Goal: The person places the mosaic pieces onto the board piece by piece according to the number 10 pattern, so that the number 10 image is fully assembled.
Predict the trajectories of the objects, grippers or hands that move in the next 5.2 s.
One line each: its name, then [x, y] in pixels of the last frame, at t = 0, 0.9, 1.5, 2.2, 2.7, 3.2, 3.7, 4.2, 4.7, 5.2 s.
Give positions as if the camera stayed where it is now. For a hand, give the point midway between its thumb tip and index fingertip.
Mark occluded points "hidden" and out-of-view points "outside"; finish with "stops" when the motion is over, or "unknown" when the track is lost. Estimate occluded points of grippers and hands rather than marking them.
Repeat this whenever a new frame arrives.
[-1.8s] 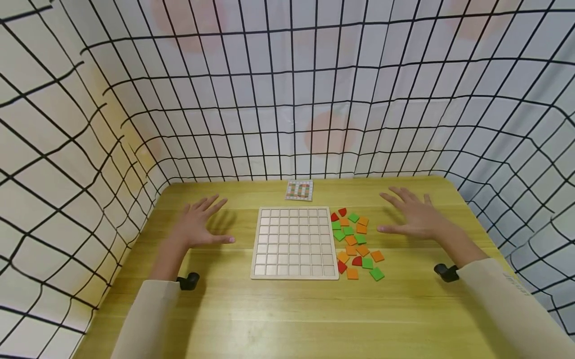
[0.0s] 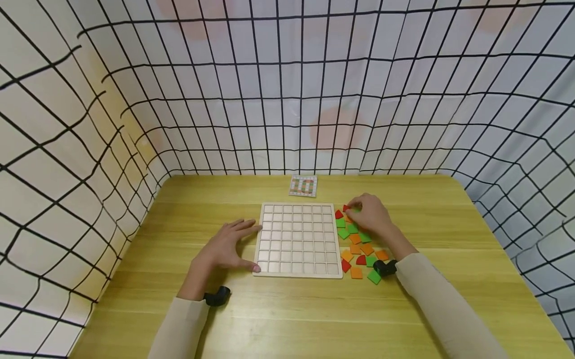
red quarter-circle tile: [347, 207] [347, 208] [330, 211] [317, 215] stops
right hand: [350, 209] [349, 210] [331, 214] [318, 217] [318, 217] [329, 214] [363, 213] [379, 218] stops

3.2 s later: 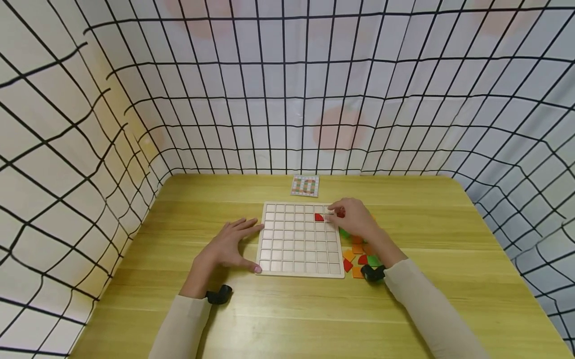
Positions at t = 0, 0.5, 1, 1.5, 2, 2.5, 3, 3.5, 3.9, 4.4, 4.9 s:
orange square tile: [371, 219] [372, 219] [373, 218] [377, 220] [377, 220] [372, 217] [352, 215] [326, 217] [312, 217] stops
right hand: [331, 214] [364, 213] [380, 219] [383, 222] [383, 220] [377, 219] [356, 217] [332, 217] [317, 218] stops

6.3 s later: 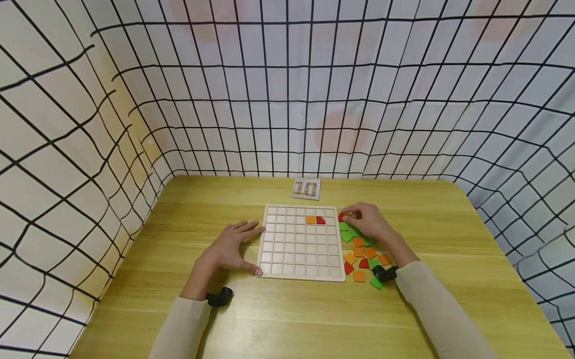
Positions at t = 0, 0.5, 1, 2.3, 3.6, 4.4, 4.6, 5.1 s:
red quarter-circle tile: [341, 217] [343, 217] [346, 215] [339, 215] [301, 218] stops
right hand: [346, 216] [349, 216] [352, 215] [343, 216] [305, 218] [312, 218] [321, 216] [358, 215]

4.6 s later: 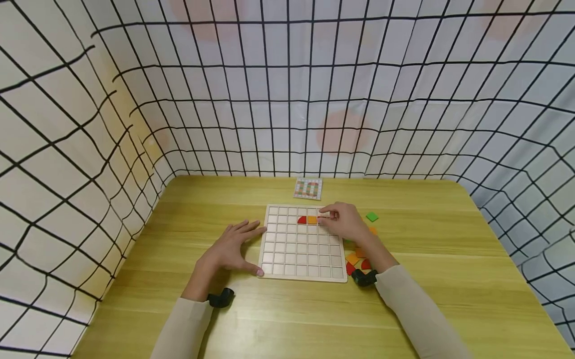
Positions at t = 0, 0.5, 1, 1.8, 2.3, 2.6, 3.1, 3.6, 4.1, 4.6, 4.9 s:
green square tile: [372, 216] [372, 217] [372, 217] [379, 221] [368, 222] [355, 223] [333, 227] [323, 229] stops
right hand: [322, 216] [360, 215] [378, 218] [385, 222] [375, 224] [361, 224] [339, 228] [330, 229] [329, 229] [333, 229] [346, 229]

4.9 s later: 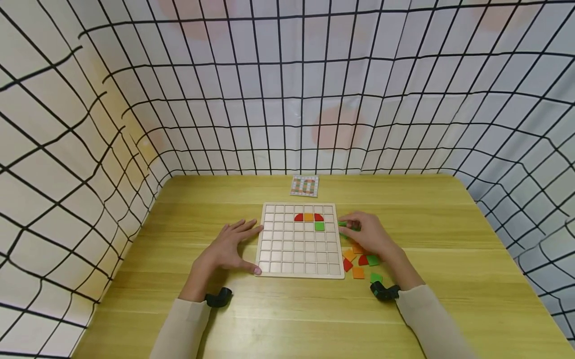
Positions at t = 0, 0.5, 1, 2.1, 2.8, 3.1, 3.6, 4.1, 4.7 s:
green square tile: [354, 229] [354, 229] [356, 227] [356, 225] [353, 222] [343, 220] [322, 221] [306, 225] [299, 226]
right hand: [342, 225] [360, 228] [364, 227] [362, 226] [359, 225] [349, 222] [327, 223] [311, 226] [305, 226]

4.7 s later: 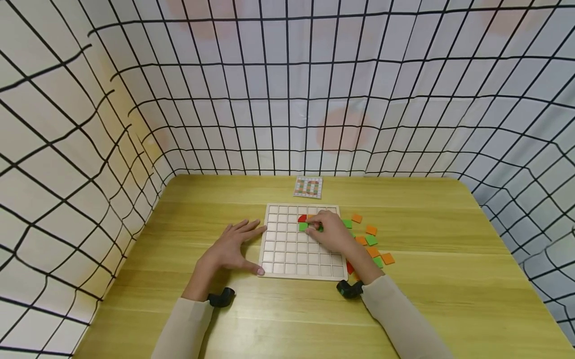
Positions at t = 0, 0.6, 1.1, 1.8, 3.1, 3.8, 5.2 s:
orange square tile: [371, 230] [371, 230] [371, 230] hidden [377, 227] [364, 222] [324, 237]
right hand: [309, 227] [308, 226] [317, 226] [364, 235] [383, 229] [368, 226] [329, 238]

